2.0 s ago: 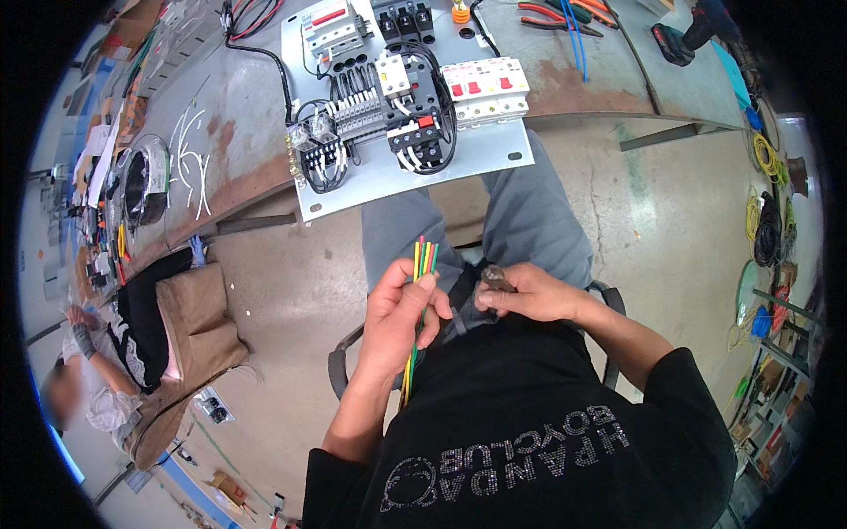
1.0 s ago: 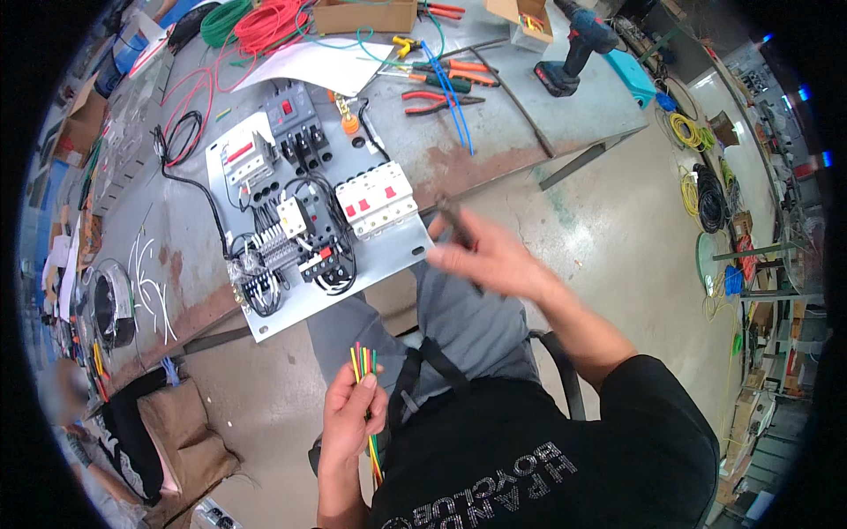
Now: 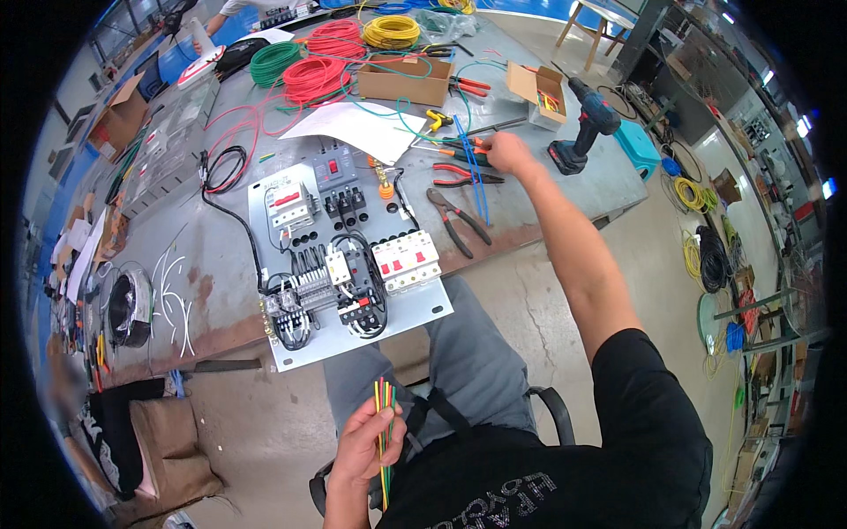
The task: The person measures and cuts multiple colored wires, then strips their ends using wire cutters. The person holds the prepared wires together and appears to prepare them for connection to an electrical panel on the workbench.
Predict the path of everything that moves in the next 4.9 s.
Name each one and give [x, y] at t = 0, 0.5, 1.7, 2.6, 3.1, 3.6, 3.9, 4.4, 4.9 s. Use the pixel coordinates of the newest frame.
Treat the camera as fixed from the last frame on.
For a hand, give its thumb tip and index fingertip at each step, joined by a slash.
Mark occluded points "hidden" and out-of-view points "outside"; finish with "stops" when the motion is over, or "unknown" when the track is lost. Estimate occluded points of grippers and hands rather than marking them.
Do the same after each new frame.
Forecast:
bundle of red, yellow and green wires: [385, 434] [389, 433] [383, 435] [375, 442] [386, 437] [383, 448] [381, 449] [377, 448] [369, 445]
orange-handled wire stripper: [471, 145] [475, 147] [516, 138] [420, 415] [422, 406] [404, 409] [404, 418] stops
left hand: [386, 409]/[398, 410] [391, 408]/[403, 407] [386, 408]/[396, 407] [380, 429]/[388, 421] [392, 421]/[402, 405] [386, 437]/[397, 416] [382, 437]/[392, 415] [378, 436]/[387, 414] [373, 433]/[379, 417]
right hand: [493, 153]/[483, 147] [490, 163]/[487, 152] [514, 114]/[532, 113] [438, 456]/[453, 445] [422, 428]/[422, 417] [425, 419]/[409, 406] [423, 429]/[405, 415] [419, 440]/[415, 418] [409, 434]/[413, 414]

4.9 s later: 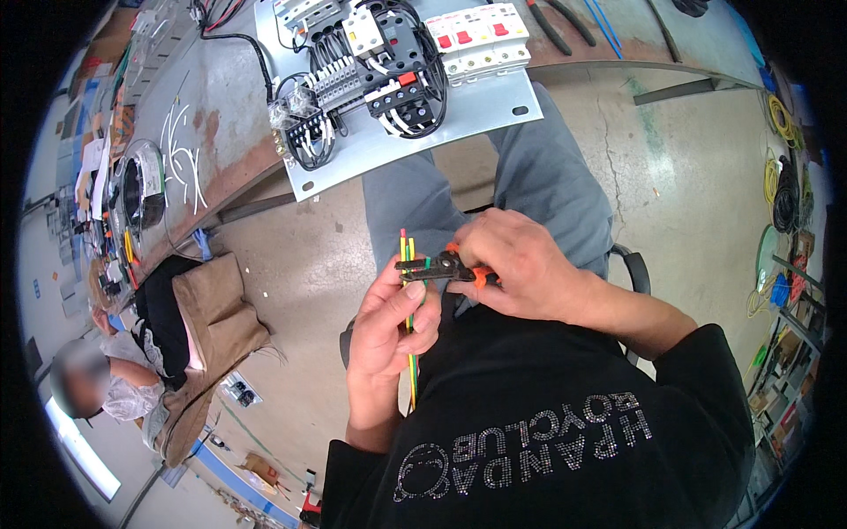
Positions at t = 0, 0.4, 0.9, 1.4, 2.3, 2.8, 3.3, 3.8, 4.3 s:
left hand: [415, 286]/[426, 263] [420, 261]/[435, 259] [417, 274]/[435, 254] [408, 280]/[427, 259] [409, 275]/[423, 259] [414, 275]/[426, 260] [423, 277]/[430, 266] [428, 283]/[437, 267] [433, 285]/[441, 274]
right hand: [464, 288]/[474, 260] [459, 281]/[467, 266] [472, 266]/[463, 238] [472, 269]/[461, 241] [462, 279]/[461, 249] [463, 283]/[475, 250] [473, 264]/[455, 241] [475, 259]/[428, 222] [476, 260]/[424, 229]

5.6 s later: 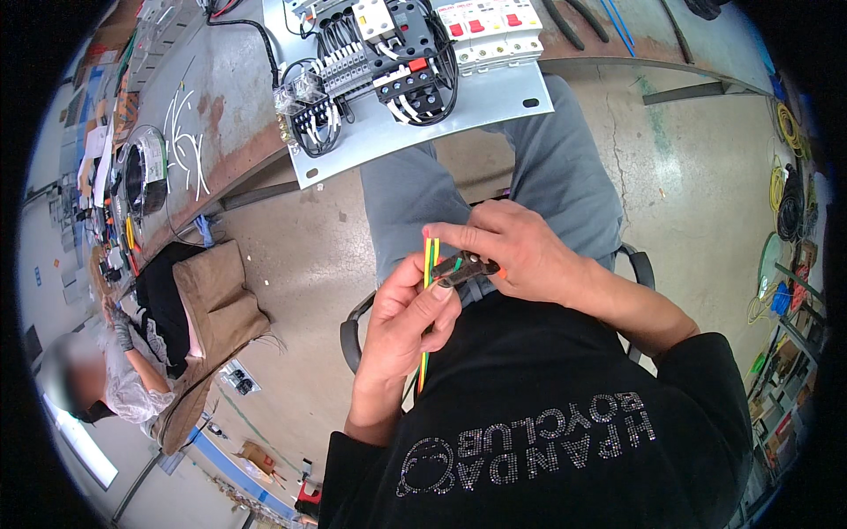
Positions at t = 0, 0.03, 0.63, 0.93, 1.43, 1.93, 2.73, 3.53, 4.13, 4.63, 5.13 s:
orange-handled wire stripper: [478, 264] [478, 265] [559, 180] [550, 205] [500, 227] [481, 245] [495, 220] [475, 258] [475, 261] [485, 273] [488, 263]
left hand: [442, 281]/[450, 269] [443, 281]/[451, 269] [453, 285]/[463, 279] [452, 277]/[464, 271] [433, 262]/[448, 260] [431, 265]/[446, 257] [463, 267]/[468, 263] [445, 273]/[458, 250] [445, 280]/[458, 258] [448, 291]/[467, 266] [451, 286]/[468, 274]
right hand: [480, 257]/[432, 227] [481, 258]/[433, 229] [529, 171]/[522, 151] [515, 218]/[504, 212] [476, 242]/[466, 225] [469, 251]/[456, 215] [469, 249]/[466, 240] [484, 258]/[450, 219] [481, 261]/[444, 222] [481, 267]/[448, 239] [483, 257]/[450, 233]

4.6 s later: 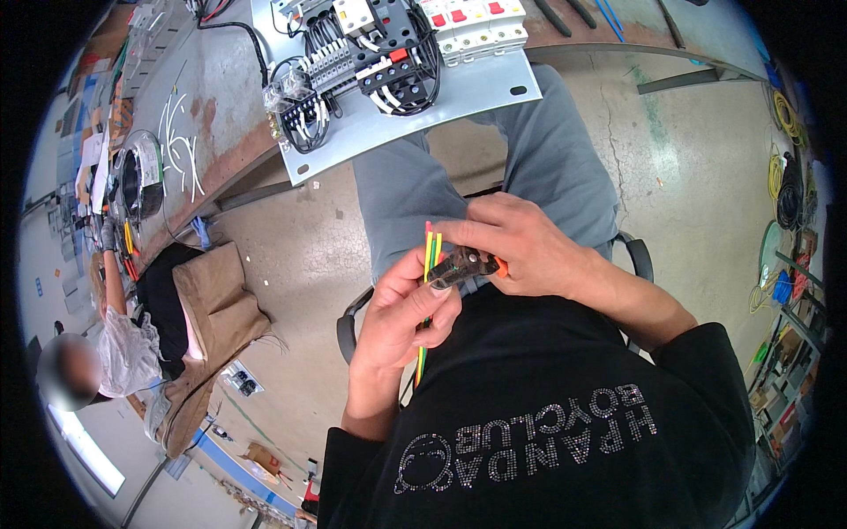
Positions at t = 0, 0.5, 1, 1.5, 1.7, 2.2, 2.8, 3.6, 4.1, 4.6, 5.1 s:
bundle of red, yellow and green wires: [427, 296] [430, 297] [436, 281] [435, 294] [431, 294] [431, 294] [431, 295] [430, 299] [434, 302] [424, 298] [442, 301]
orange-handled wire stripper: [476, 263] [479, 253] [489, 238] [516, 226] [485, 252] [478, 257] [479, 260] [476, 264] [475, 264] [471, 260] [478, 263]
left hand: [438, 281]/[457, 256] [441, 276]/[459, 264] [459, 252]/[464, 249] [446, 269]/[463, 270] [445, 271]/[459, 265] [443, 276]/[456, 264] [441, 279]/[461, 274] [443, 285]/[460, 270] [442, 284]/[463, 279] [446, 275]/[448, 270] [452, 289]/[471, 283]
right hand: [473, 257]/[438, 230] [474, 247]/[440, 223] [470, 244]/[457, 214] [495, 235]/[481, 199] [468, 256]/[448, 216] [484, 255]/[445, 219] [485, 255]/[456, 229] [480, 255]/[438, 223] [479, 258]/[434, 227] [489, 261]/[449, 219] [469, 253]/[439, 227]

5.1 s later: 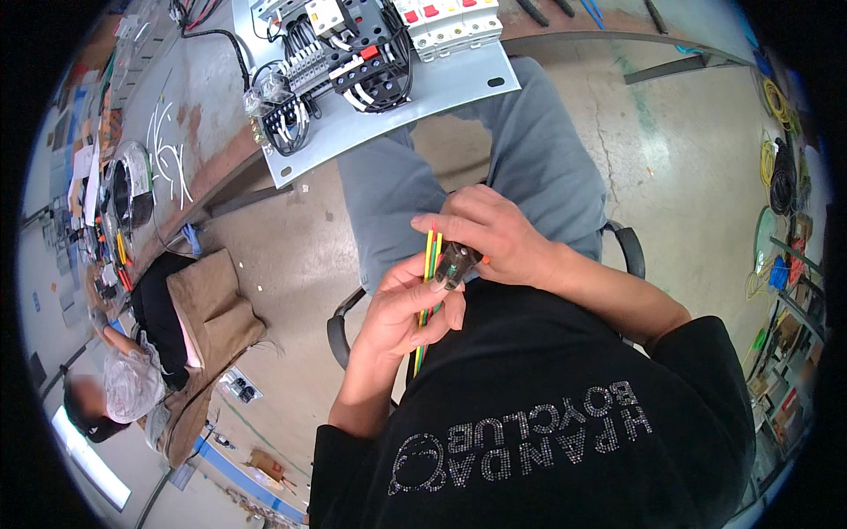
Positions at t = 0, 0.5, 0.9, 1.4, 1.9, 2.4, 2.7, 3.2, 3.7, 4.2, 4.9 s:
bundle of red, yellow and green wires: [427, 296] [417, 294] [413, 306] [422, 292] [425, 291] [415, 294] [414, 294] [412, 297] [413, 297] [416, 295] [421, 299]
orange-handled wire stripper: [463, 257] [462, 257] [549, 150] [477, 216] [471, 221] [483, 212] [459, 235] [458, 237] [459, 239] [466, 238] [473, 211]
left hand: [436, 283]/[456, 276] [428, 278]/[446, 268] [426, 287]/[442, 289] [436, 269]/[453, 267] [446, 263]/[462, 266] [429, 269]/[445, 244] [430, 274]/[439, 239] [426, 278]/[434, 237] [425, 278]/[436, 245] [428, 275]/[446, 273] [435, 275]/[456, 277]
right hand: [454, 247]/[421, 221] [459, 248]/[433, 230] [520, 146]/[515, 133] [445, 238]/[445, 246] [441, 249]/[448, 247] [460, 222]/[448, 197] [458, 242]/[431, 205] [463, 240]/[429, 198] [463, 239]/[426, 207] [463, 234]/[437, 210] [442, 239]/[446, 241]

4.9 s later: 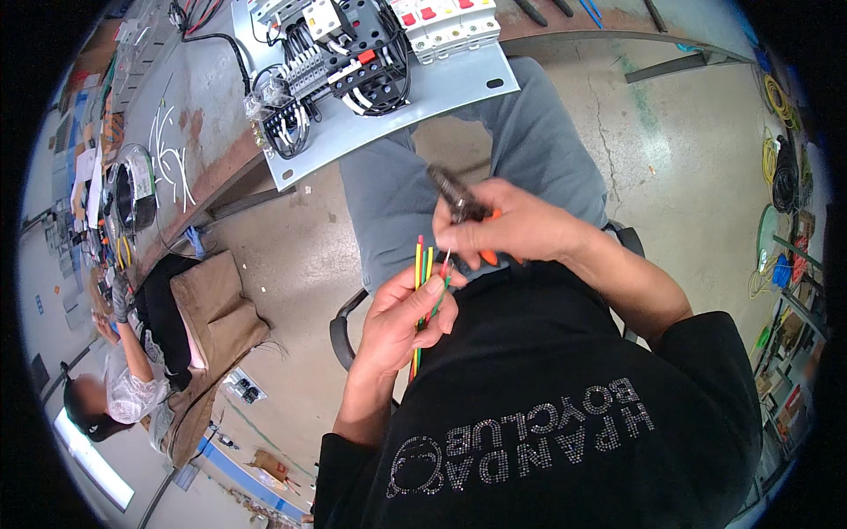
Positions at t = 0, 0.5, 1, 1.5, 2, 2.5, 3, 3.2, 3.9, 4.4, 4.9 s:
orange-handled wire stripper: [472, 214] [472, 216] [462, 234] [457, 244] [456, 244] [462, 246] [508, 172] [573, 134] [466, 224] [478, 201] [461, 224]
left hand: [435, 278]/[457, 280] [428, 266]/[452, 264] [428, 270]/[445, 251] [423, 272]/[435, 242] [419, 272]/[433, 245] [423, 275]/[443, 262] [434, 274]/[451, 272] [427, 275]/[445, 273] [434, 270]/[459, 280] [433, 269]/[462, 267] [430, 277]/[448, 241]
right hand: [442, 243]/[446, 244] [443, 245]/[445, 246] [458, 244]/[434, 206] [462, 245]/[433, 209] [462, 248]/[428, 209] [464, 244]/[439, 224] [482, 176]/[477, 151] [535, 139]/[522, 136] [439, 256]/[442, 260] [446, 227]/[442, 228] [455, 238]/[433, 196]

